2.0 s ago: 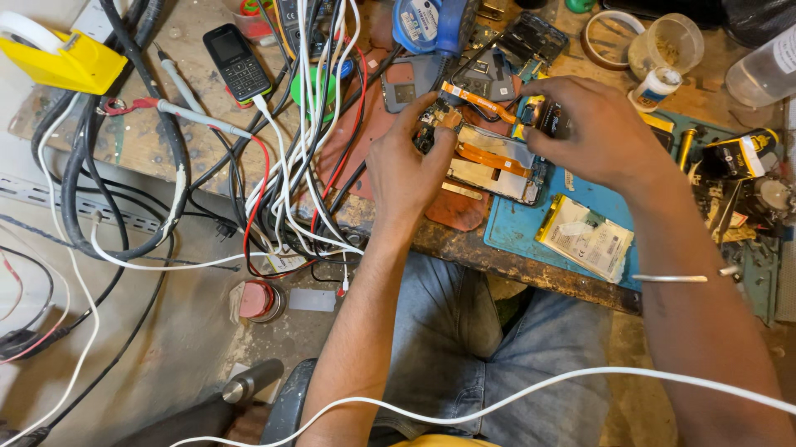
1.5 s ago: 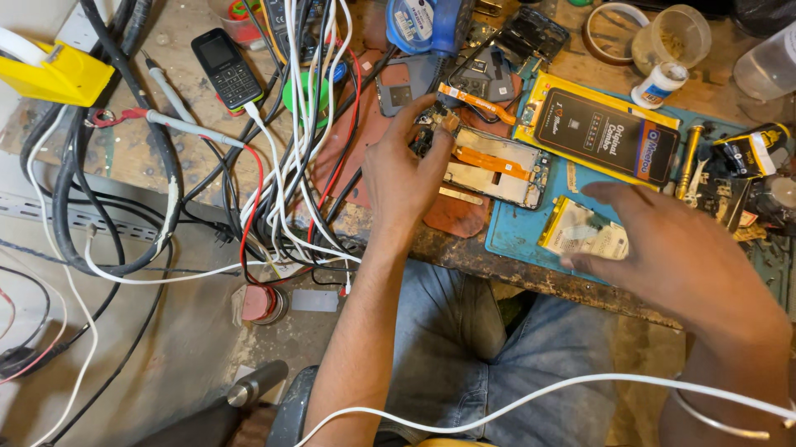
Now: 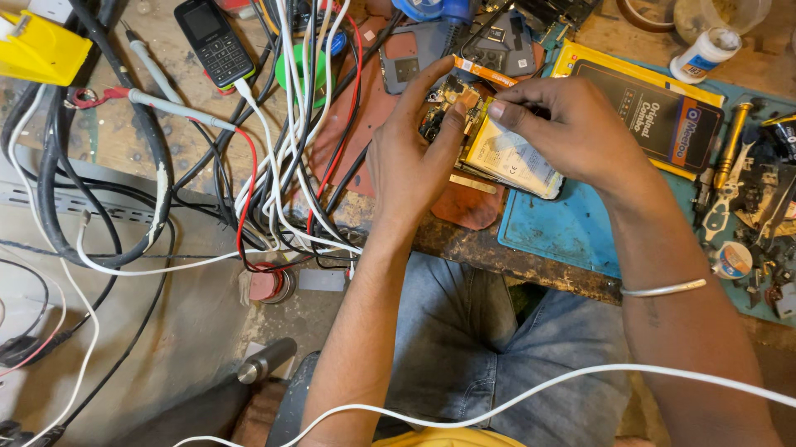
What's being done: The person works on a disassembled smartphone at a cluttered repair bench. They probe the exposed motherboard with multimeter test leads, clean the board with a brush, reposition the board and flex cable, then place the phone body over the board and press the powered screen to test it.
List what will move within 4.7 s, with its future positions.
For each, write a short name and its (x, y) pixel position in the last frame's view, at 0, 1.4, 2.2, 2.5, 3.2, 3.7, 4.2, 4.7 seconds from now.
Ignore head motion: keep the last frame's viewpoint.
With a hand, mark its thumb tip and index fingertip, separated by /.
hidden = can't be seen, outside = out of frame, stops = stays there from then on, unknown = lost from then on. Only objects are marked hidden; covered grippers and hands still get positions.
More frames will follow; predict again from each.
white and yellow phone battery: (514, 156) (510, 152) (511, 153) (509, 152) (508, 159) (509, 160) (488, 185) (488, 185)
left hand: (465, 104)/(445, 60) (462, 102)/(442, 61) (464, 101)/(437, 62) (464, 101)/(433, 62) (460, 107)/(432, 67) (462, 105)/(432, 63) (454, 109)/(424, 58) (446, 125)/(411, 56)
right hand: (498, 114)/(496, 110) (487, 106)/(492, 109) (484, 105)/(472, 81) (482, 109)/(471, 75) (484, 108)/(485, 52) (481, 111)/(485, 58) (544, 68)/(557, 32) (479, 85)/(475, 55)

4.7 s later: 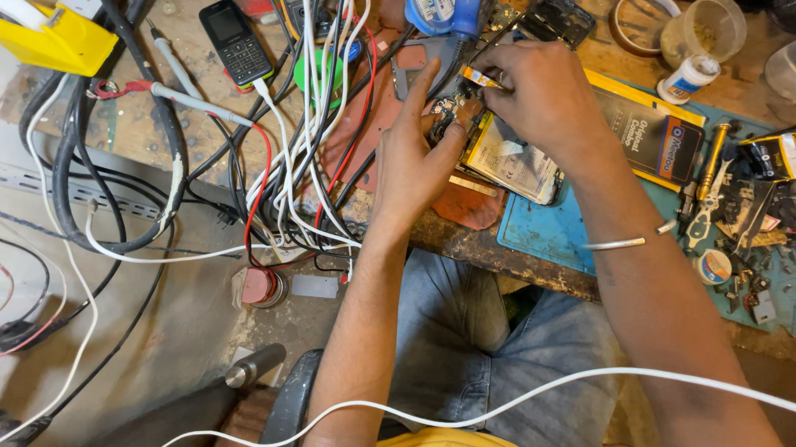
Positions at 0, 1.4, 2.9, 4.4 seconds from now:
black replacement screen with orange flex cable: (637, 134) (637, 134) (600, 139) (603, 156)
white and yellow phone battery: (514, 161) (514, 161) (514, 161) (447, 136)
opened smartphone body with exposed motherboard: (495, 151) (492, 152) (455, 151) (442, 140)
yellow padded screen envelope: (629, 129) (629, 129) (597, 162) (599, 152)
left hand: (456, 125)/(427, 61) (447, 122)/(433, 69) (405, 123)/(374, 85) (407, 124)/(398, 81)
right hand: (486, 92)/(483, 64) (522, 215)/(593, 129) (582, 185)/(593, 70) (452, 162)/(440, 144)

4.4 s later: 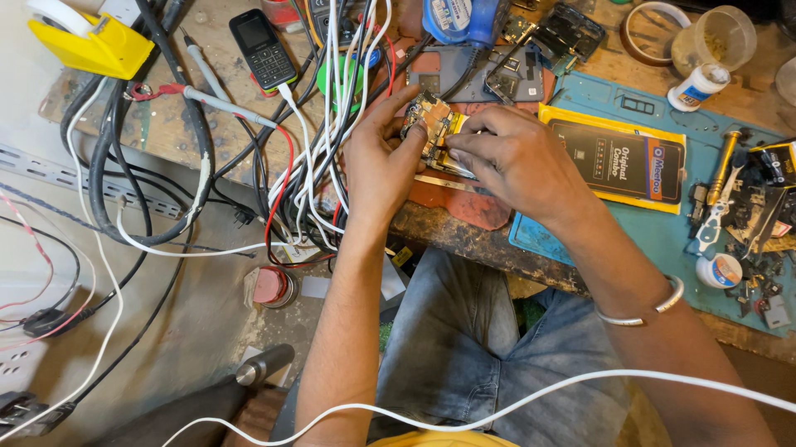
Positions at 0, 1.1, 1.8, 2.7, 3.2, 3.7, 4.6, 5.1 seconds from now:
left hand: (422, 126)/(414, 85) (420, 123)/(398, 75) (421, 121)/(403, 79) (417, 122)/(396, 75) (420, 119)/(385, 62) (421, 121)/(398, 70) stops
right hand: (465, 161)/(454, 144) (451, 170)/(443, 144) (456, 160)/(447, 135) (451, 164)/(440, 138) (446, 169)/(442, 140) (457, 172)/(444, 139) (465, 170)/(448, 140) (458, 169)/(444, 135)

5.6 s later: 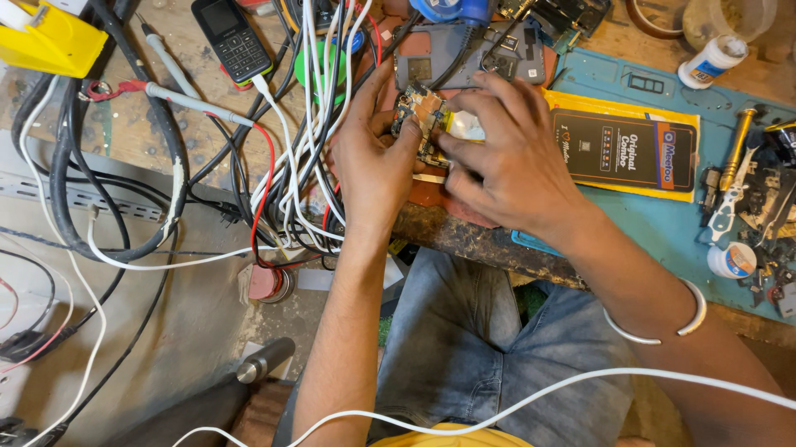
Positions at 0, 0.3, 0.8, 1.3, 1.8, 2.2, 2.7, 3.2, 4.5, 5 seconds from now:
black replacement screen with orange flex cable: (622, 150) (622, 150) (622, 150) (622, 150) (622, 150) (622, 150) (622, 150) (622, 150) (617, 111) (613, 111)
white and yellow phone battery: (465, 127) (463, 129) (490, 146) stops
opened smartphone body with exposed motherboard: (453, 133) (452, 133) (469, 137) stops
white charging cable: hidden hidden (305, 238) (305, 238) (368, 249) (371, 253) (447, 308) (492, 295) (515, 261) (510, 261)
left hand: (414, 121)/(384, 59) (419, 121)/(386, 60) (426, 126)/(362, 77) (337, 275)/(337, 282) (395, 261)/(366, 251) (401, 235)/(407, 244) (475, 316)/(494, 321) outside/(511, 426) (473, 190)/(417, 50) (468, 189)/(394, 41)
right hand: (452, 173)/(443, 138) (455, 181)/(451, 139) (518, 246)/(508, 216) (432, 337)/(422, 324) (457, 335)/(451, 320) (454, 334)/(452, 320) (502, 327)/(495, 309) (602, 253)/(621, 232) (576, 168)/(582, 153) (569, 174)/(575, 159)

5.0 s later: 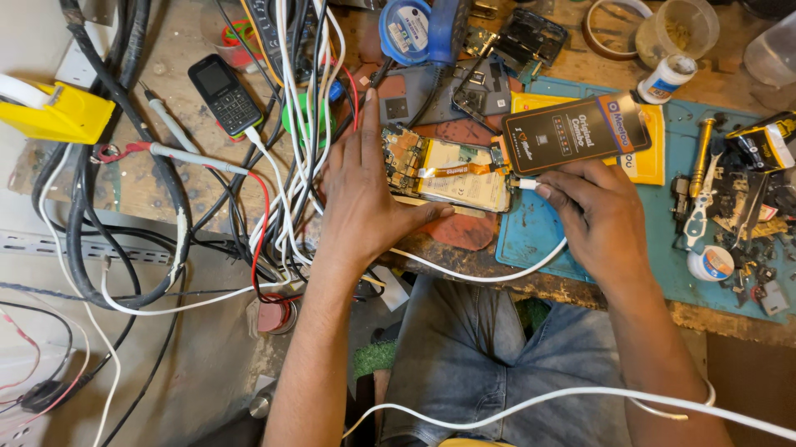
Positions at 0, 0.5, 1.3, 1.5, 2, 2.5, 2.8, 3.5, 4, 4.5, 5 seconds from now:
black replacement screen with orange flex cable: (575, 132) (579, 130) (579, 130) (579, 130) (579, 130) (573, 129) (571, 132) (577, 143) (579, 149) (580, 153) (594, 148)
white charging cable: (488, 279) (494, 285) (497, 282) (501, 284) stops
left hand: (447, 213)/(364, 91) (448, 209)/(366, 88) (457, 203)/(365, 83) (442, 197)/(364, 100) (402, 204)/(383, 177) (375, 164)/(361, 143) (372, 159)/(363, 141) (376, 158)/(369, 141) (382, 169)/(370, 152) (418, 319)/(410, 263) (438, 383)/(417, 338)
right hand: (540, 193)/(544, 178) (536, 194)/(541, 181) (552, 189)/(564, 175) (561, 186)/(574, 179) (565, 185)/(578, 182) (574, 179)/(597, 99) (584, 181)/(579, 81) (588, 186)/(610, 63) (590, 189)/(636, 72) (591, 194)/(642, 75) (592, 193)/(655, 67)

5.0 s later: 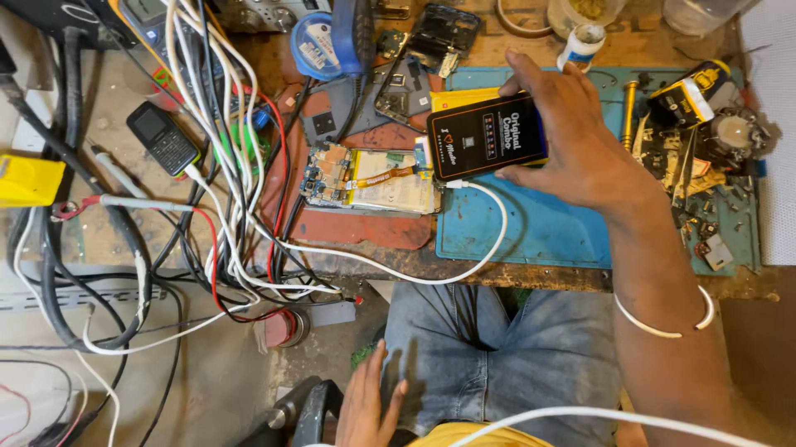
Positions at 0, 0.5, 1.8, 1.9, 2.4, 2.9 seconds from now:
black replacement screen with orange flex cable: (490, 135) (482, 142) (460, 138) (460, 139) (458, 151) (464, 157)
left hand: (402, 378)/(375, 338) (353, 260)/(320, 256) (432, 186)/(389, 117) (433, 188)/(387, 115) (429, 195)/(364, 114) (435, 201)/(340, 111)
right hand: (499, 178)/(508, 54) (497, 183)/(517, 52) (509, 167)/(512, 72) (512, 168)/(513, 77) (513, 180)/(517, 82) (516, 192)/(518, 98)

